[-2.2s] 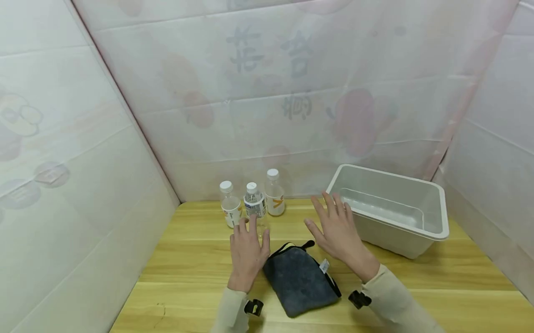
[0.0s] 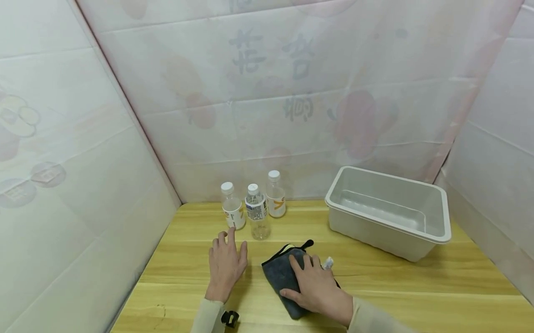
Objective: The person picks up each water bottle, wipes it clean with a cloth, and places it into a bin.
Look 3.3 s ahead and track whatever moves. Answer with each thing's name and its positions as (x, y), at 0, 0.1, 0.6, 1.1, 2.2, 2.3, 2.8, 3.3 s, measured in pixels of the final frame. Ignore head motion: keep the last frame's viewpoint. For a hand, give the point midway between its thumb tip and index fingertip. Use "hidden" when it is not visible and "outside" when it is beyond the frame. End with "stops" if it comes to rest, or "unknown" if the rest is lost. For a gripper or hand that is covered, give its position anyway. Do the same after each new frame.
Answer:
dark gray cloth: (292, 280) (292, 280) (293, 278) (292, 276) (303, 251) (305, 246) (310, 226) (313, 215)
left hand: (247, 237) (247, 236) (248, 236) (248, 234) (258, 215) (260, 213) (262, 206) (266, 199)
right hand: (293, 277) (294, 279) (294, 285) (296, 283) (317, 252) (320, 247) (328, 227) (332, 217)

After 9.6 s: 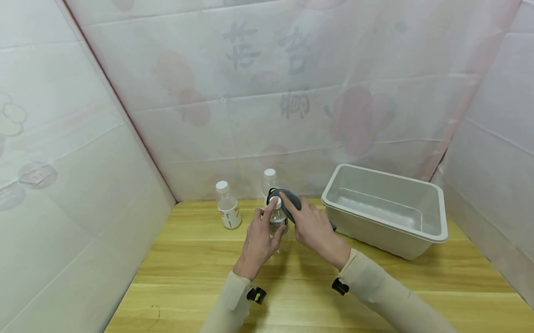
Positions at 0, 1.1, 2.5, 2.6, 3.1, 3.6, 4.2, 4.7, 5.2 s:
dark gray cloth: (289, 202) (291, 206) (293, 209) (293, 210) (295, 218) (295, 225) (297, 230) stops
right hand: (296, 209) (299, 214) (301, 216) (301, 217) (302, 224) (302, 230) (303, 235) stops

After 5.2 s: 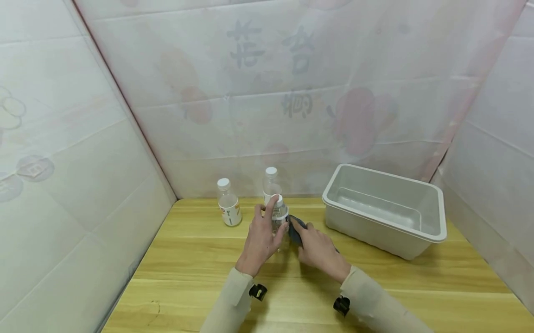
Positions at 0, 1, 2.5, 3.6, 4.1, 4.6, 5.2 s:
dark gray cloth: (295, 229) (295, 204) (296, 217) (296, 230) (296, 232) (296, 235) (299, 241)
right hand: (304, 235) (307, 207) (302, 217) (303, 229) (303, 233) (303, 235) (300, 226)

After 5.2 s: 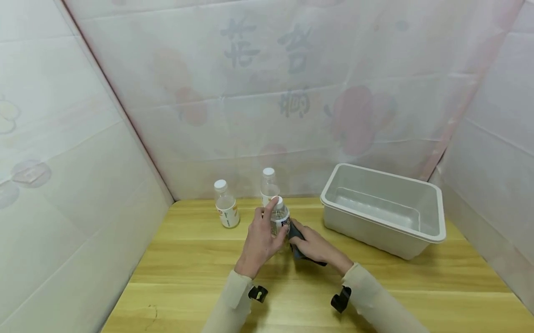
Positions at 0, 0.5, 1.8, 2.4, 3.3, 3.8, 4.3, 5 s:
dark gray cloth: (297, 242) (298, 224) (291, 216) (291, 220) (291, 223) (294, 232) (295, 242) (298, 241)
right hand: (298, 227) (299, 207) (294, 197) (290, 198) (293, 200) (297, 208) (298, 219) (301, 217)

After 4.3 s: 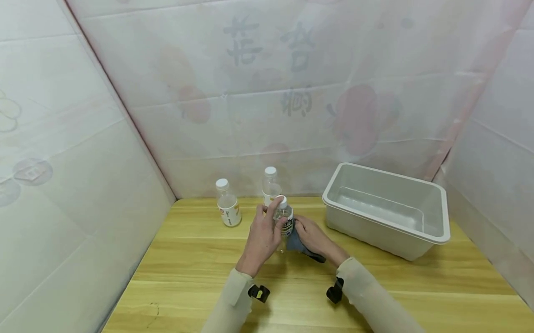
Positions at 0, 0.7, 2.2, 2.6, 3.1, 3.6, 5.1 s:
dark gray cloth: (296, 241) (300, 241) (302, 213) (301, 217) (304, 220) (304, 221) (305, 240)
right hand: (300, 219) (302, 217) (303, 193) (300, 196) (301, 197) (301, 198) (305, 213)

